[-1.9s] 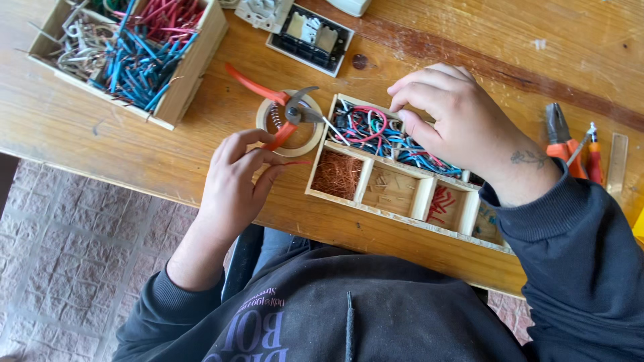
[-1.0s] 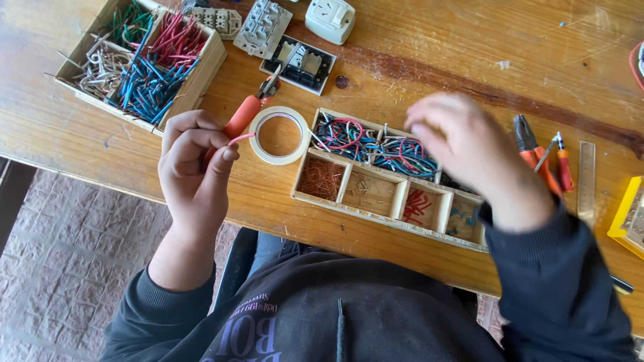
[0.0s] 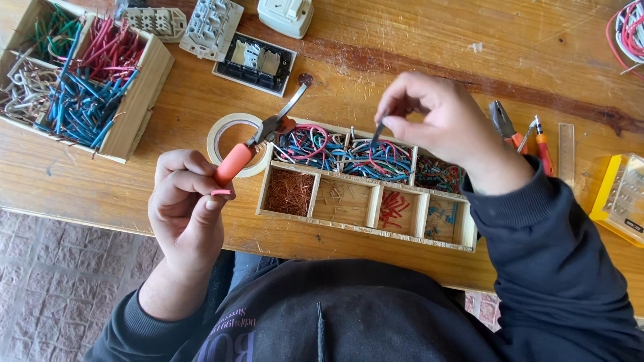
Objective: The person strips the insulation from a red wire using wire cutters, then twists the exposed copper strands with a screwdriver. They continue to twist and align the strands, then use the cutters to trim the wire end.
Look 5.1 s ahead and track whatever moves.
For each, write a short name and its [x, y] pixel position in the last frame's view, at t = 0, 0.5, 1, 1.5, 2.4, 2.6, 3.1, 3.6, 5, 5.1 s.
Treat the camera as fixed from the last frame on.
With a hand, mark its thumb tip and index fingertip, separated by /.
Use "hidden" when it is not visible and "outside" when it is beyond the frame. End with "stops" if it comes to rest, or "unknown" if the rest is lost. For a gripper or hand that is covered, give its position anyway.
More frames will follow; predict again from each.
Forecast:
orange-handled cutting shears: [260, 138] [288, 151] [309, 161] [362, 182] [427, 261] [415, 269] [395, 273] [385, 267] [388, 259] [389, 260]
short red wire: [218, 192] [254, 196] [276, 204] [322, 239] [313, 249] [325, 258] [358, 256] [362, 234] [368, 241] [369, 241]
metal tweezers: [379, 129] [371, 127] [388, 142] stops
left hand: [218, 195]/[220, 195] [251, 201]/[250, 199] [271, 211]/[267, 205] [314, 238]/[313, 227] [305, 244]/[316, 238] [318, 247]/[324, 243] [340, 258]/[340, 251] [351, 244]/[342, 242] [360, 234]/[358, 231] [359, 234]/[359, 231]
right hand: [382, 123]/[377, 115] [376, 127]/[369, 122] [378, 143]/[375, 139] [347, 238]/[378, 141] [438, 312]/[396, 234] [420, 282]/[416, 227] [395, 280]/[399, 239] [391, 297]/[371, 243] [392, 262]/[397, 233] [393, 262]/[398, 234]

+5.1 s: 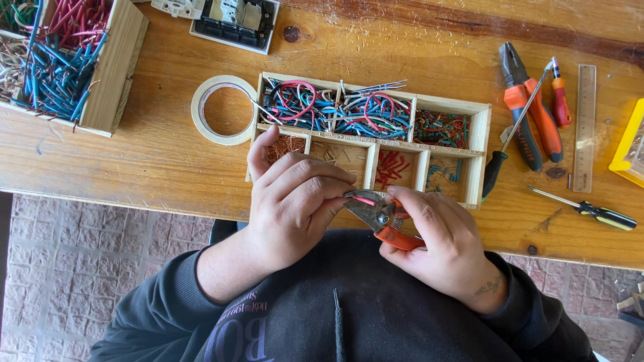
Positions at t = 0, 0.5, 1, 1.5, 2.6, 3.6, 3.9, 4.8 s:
orange-handled cutting shears: [386, 219] [386, 226] [385, 221] [386, 219] [331, 212] [321, 202] [332, 195] [387, 45]
short red wire: [359, 198] [357, 206] [355, 198] [357, 196] [290, 189] [280, 182] [278, 182] [273, 153]
left hand: [347, 191]/[349, 188] [347, 201]/[350, 194] [356, 197]/[343, 191] [352, 187]/[347, 186] [276, 196]/[288, 198] [269, 187]/[280, 184] [275, 191]/[287, 196] [269, 152]/[269, 152]
right hand: [391, 222]/[393, 192] [393, 229]/[389, 198] [389, 228]/[385, 194] [391, 224]/[390, 191] [347, 224]/[330, 190] [337, 210]/[321, 174] [352, 206]/[333, 160] [393, 31]/[387, 13]

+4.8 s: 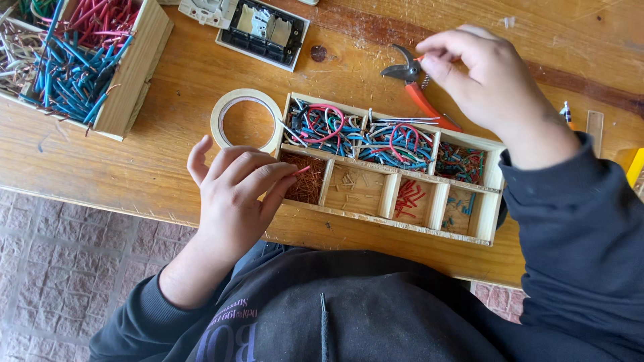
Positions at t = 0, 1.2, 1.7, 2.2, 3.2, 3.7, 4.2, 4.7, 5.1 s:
short red wire: [298, 172] [296, 183] [294, 195] [297, 196] [279, 197] [277, 187] [269, 176] [265, 167] [261, 159]
metal tweezers: [408, 121] [359, 217] [308, 204] [305, 200] [338, 224] [361, 208] [367, 179] [355, 168] [360, 173]
tiny red wire offcut: hidden hidden hidden hidden [311, 195] [315, 199] [328, 180] [322, 169] [315, 170]
left hand: [294, 171]/[294, 171] [293, 185]/[288, 192] [292, 199]/[281, 207] [295, 201]/[286, 209] [281, 196]/[270, 208] [267, 185]/[280, 186] [268, 177]/[282, 178] [269, 173]/[267, 183] [307, 175]/[270, 173]
right hand: [427, 61]/[422, 42] [336, 209]/[334, 202] [319, 212]/[310, 214] [311, 210]/[306, 212] [321, 205]/[320, 213] [339, 207]/[345, 210] [355, 184]/[361, 183] [351, 165]/[352, 166] [348, 174]/[356, 172]

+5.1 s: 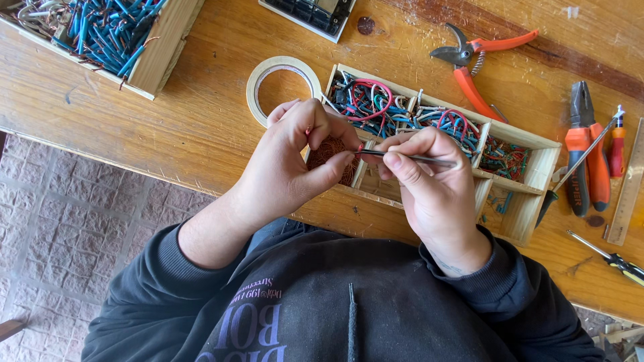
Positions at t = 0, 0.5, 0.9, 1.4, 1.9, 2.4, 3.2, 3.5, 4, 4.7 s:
short red wire: [307, 132] [296, 144] [276, 116] [286, 115] [293, 197] [305, 208] [331, 207] [326, 195] [316, 181] [288, 126]
metal tweezers: [406, 157] [400, 168] [402, 169] [407, 174] [416, 205] [406, 206] [404, 184] [405, 180] [400, 188] [400, 176]
tiny red wire offcut: [359, 150] [351, 155] [342, 151] [330, 145] hidden hidden hidden hidden hidden hidden
left hand: [351, 153]/[317, 146] [348, 156]/[309, 155] [321, 133]/[286, 131] [324, 142]/[297, 138] [338, 169]/[301, 186] [342, 168]/[315, 193] [341, 161]/[340, 174] [345, 155]/[333, 171] [347, 156]/[318, 176] [333, 140]/[298, 138]
right hand: [392, 158]/[400, 157] [379, 168]/[391, 164] [386, 168]/[396, 165] [390, 172]/[399, 171] [400, 202]/[419, 201] [387, 205]/[399, 201] [385, 179]/[395, 178] [386, 174]/[395, 173] [375, 175]/[384, 180] [376, 166]/[381, 166]

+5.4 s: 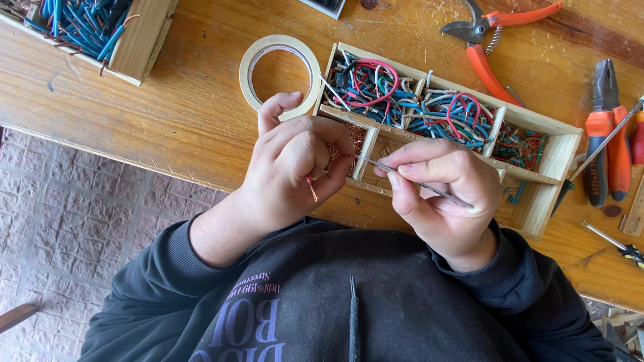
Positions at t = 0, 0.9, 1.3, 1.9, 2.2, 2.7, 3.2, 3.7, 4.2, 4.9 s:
short red wire: [310, 184] [315, 196] [313, 192] [309, 191] [312, 194] [316, 200] [305, 188] [308, 191] [312, 196] [292, 166]
metal tweezers: [420, 183] [418, 177] [416, 187] [413, 188] [413, 189] [413, 187] [413, 190] [411, 190] [409, 192] [380, 148]
left hand: [349, 146]/[314, 170] [350, 150]/[320, 177] [352, 149]/[319, 177] [351, 153]/[313, 178] [351, 152]/[317, 177] [350, 153]/[324, 175] [350, 151]/[310, 175] [349, 153]/[312, 177] [349, 153]/[319, 177] [344, 156]/[298, 170]
right hand: [394, 174]/[411, 179] [397, 170]/[415, 174] [389, 176]/[405, 179] [393, 184]/[412, 183] [391, 183]/[408, 184] [391, 181]/[407, 181] [383, 180]/[389, 182] [388, 179]/[400, 182] [385, 180]/[397, 183] [398, 173]/[380, 159]

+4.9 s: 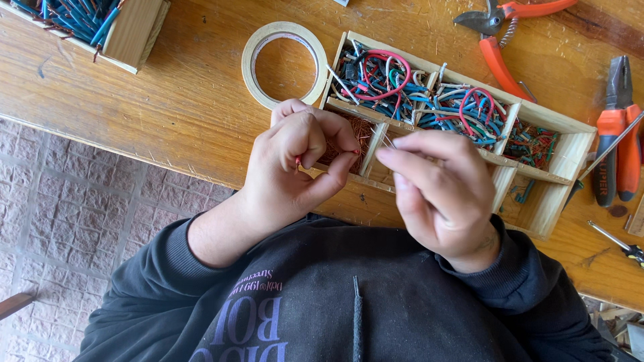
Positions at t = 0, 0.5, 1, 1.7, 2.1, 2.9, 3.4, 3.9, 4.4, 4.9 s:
short red wire: [298, 161] [299, 154] [289, 140] [300, 153] [302, 159] [303, 166] [305, 173] stops
metal tweezers: [390, 144] [385, 141] [439, 172] [430, 172] [429, 172] [428, 181] stops
left hand: [352, 151]/[305, 166] [356, 152]/[308, 159] [352, 147]/[301, 151] [358, 153]/[307, 157] [357, 152]/[311, 160] [356, 155]/[310, 167] [354, 153]/[313, 170] stops
right hand: [409, 170]/[390, 155] [396, 162]/[366, 146] [423, 168]/[434, 163] [413, 165]/[431, 165] [410, 165]/[429, 166] [410, 179]/[429, 174] stops

